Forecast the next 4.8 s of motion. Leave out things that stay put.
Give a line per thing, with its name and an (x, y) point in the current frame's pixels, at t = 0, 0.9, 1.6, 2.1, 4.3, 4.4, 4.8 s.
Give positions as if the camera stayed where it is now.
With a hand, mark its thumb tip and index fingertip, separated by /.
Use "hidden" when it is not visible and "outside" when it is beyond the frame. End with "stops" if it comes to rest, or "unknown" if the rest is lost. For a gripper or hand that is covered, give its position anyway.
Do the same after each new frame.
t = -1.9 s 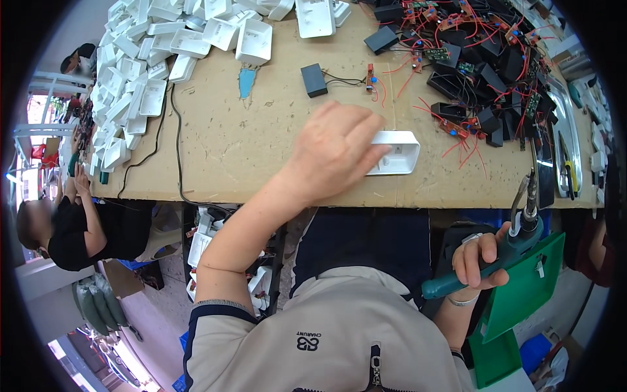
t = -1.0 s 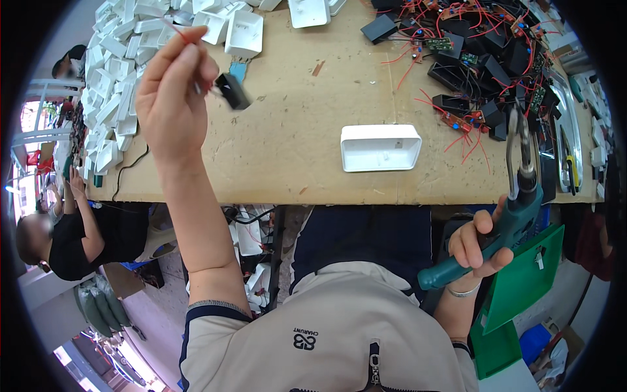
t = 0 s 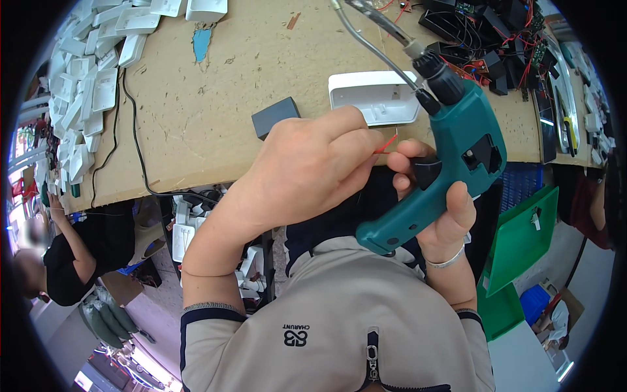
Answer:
teal soldering gun: (464, 142) (481, 130) (504, 235) (484, 220) (478, 206) (479, 206) (481, 211)
left hand: (363, 155)/(372, 145) (377, 136)/(377, 128) (377, 112)/(376, 105) (375, 103)/(372, 99) (376, 105)/(369, 107) stops
right hand: (469, 186)/(423, 126) (477, 160)/(452, 104) (472, 264)/(474, 213) (453, 249)/(462, 204) (441, 238)/(458, 199) (444, 236)/(459, 199) (447, 239)/(459, 203)

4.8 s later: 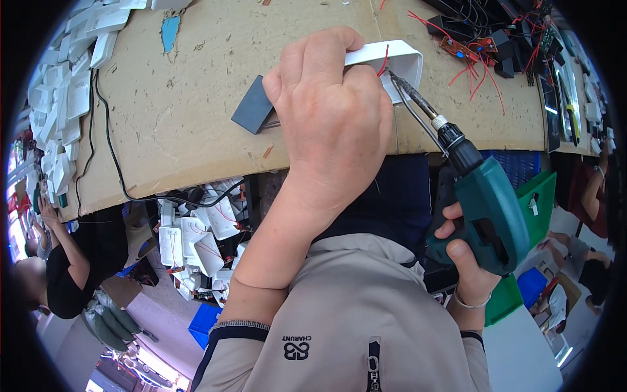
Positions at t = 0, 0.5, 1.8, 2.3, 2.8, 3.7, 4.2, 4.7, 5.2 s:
teal soldering gun: (490, 208) (506, 220) (493, 91) (504, 101) (533, 213) (490, 210) (487, 199) (489, 200) (492, 201)
left hand: (369, 88)/(362, 88) (368, 88)/(361, 88) (384, 110)/(390, 101) (380, 109)/(391, 105) (366, 82)/(368, 78) (362, 77)/(367, 71) (370, 86)/(366, 80) (364, 80)/(368, 73) (366, 82)/(369, 75)
right hand: (453, 240)/(464, 197) (469, 251)/(476, 201) (507, 125)/(442, 72) (511, 128)/(461, 78) (506, 252)/(486, 178) (456, 241)/(457, 189) (451, 231)/(457, 182) (444, 234)/(473, 179) (446, 237)/(473, 185)

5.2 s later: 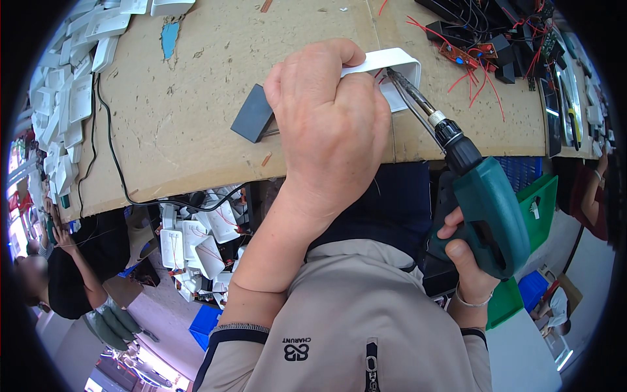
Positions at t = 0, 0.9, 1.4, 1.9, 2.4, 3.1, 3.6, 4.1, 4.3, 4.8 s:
teal soldering gun: (490, 209) (500, 220) (506, 226) (538, 217) (554, 201) (537, 211) (543, 211) (541, 200) (541, 210) (544, 212)
white plastic case: (372, 73) (371, 73) (375, 70) (387, 61) (95, 249) (169, 199) hidden hidden hidden hidden
black box with wired circuit board: (253, 114) (252, 115) (256, 110) (275, 103) (142, 269) hidden hidden hidden hidden hidden
white plastic case: (172, 5) (172, 5) (172, 5) (172, 5) (172, 5) (172, 5) outside (379, 90) (389, 99) (389, 99)
left hand: (363, 90)/(366, 84) (361, 90)/(363, 84) (366, 87)/(367, 80) (388, 106)/(376, 70) (87, 268)/(59, 216) (158, 205)/(150, 196) outside/(145, 3) (350, 89)/(374, 47) (386, 39)/outside outside

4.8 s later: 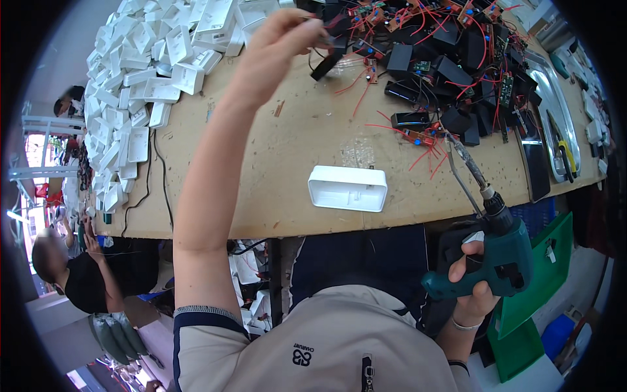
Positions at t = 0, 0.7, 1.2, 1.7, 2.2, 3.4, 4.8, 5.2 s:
teal soldering gun: (506, 257) (415, 197) (369, 188) (387, 194) (369, 184) (393, 199) (430, 203) hidden
white plastic case: (348, 188) (348, 188) (348, 188) (348, 188) (348, 188) (348, 188) (349, 179) (348, 176)
black box with wired circuit board: (326, 65) (282, 164) (277, 209) (265, 209) (289, 230) (253, 193) (264, 199) (264, 198)
left hand: (323, 30)/(324, 26) (239, 152)/(238, 133) (244, 213)/(252, 184) (270, 230)/(274, 213) (264, 245)/(281, 237) (301, 240)/(298, 231) (340, 214)/(348, 210) (344, 205)/(349, 200)
right hand: (481, 287)/(486, 232) (437, 251)/(361, 174) (394, 231)/(317, 162) (404, 254)/(351, 144) (386, 238)/(340, 144) (409, 248)/(357, 168) (423, 233)/(410, 176) unknown

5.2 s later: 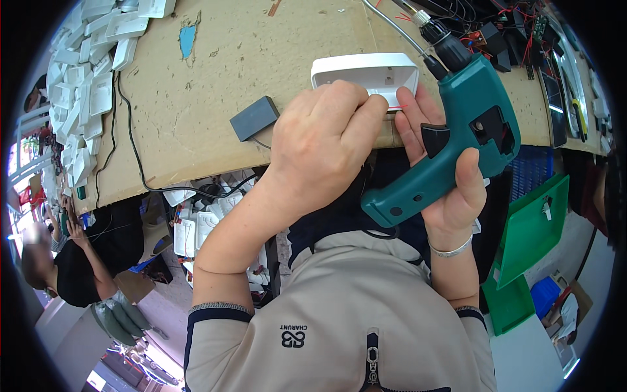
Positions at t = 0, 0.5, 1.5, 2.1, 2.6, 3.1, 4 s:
teal soldering gun: hidden hidden (516, 228) (475, 236) (476, 217) (475, 211) (479, 209)
left hand: (367, 115)/(378, 105) (362, 112)/(373, 101) (367, 86)/(357, 88) (363, 87)/(364, 86) (366, 87)/(365, 86) stops

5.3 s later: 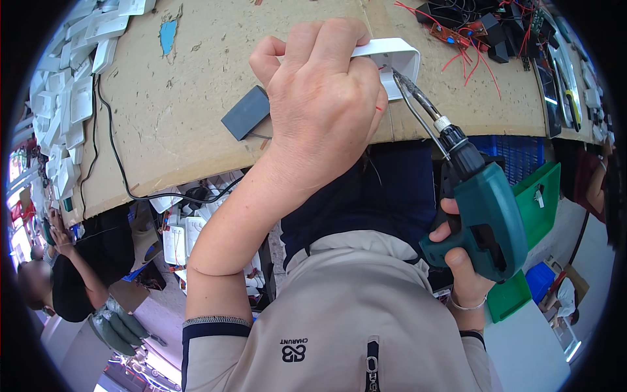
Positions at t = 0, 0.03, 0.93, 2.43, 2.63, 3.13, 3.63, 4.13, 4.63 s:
teal soldering gun: (488, 216) (488, 217) (503, 224) (484, 231) (483, 232) (477, 227) (477, 216) (476, 206) (477, 205)
left hand: (364, 78)/(363, 76) (364, 77)/(362, 76) (358, 120)/(378, 99) (358, 92)/(367, 88) (357, 82)/(362, 80) (370, 72)/(369, 70) (369, 72)/(370, 69) (370, 75)/(366, 73) (370, 74)/(366, 74)
right hand: (450, 252)/(464, 192) (451, 255)/(464, 193) (471, 263)/(469, 202) (445, 271)/(453, 209) (441, 274)/(448, 212) (433, 257)/(447, 211) (436, 246)/(450, 196) (426, 240)/(460, 179) (427, 241)/(460, 181)

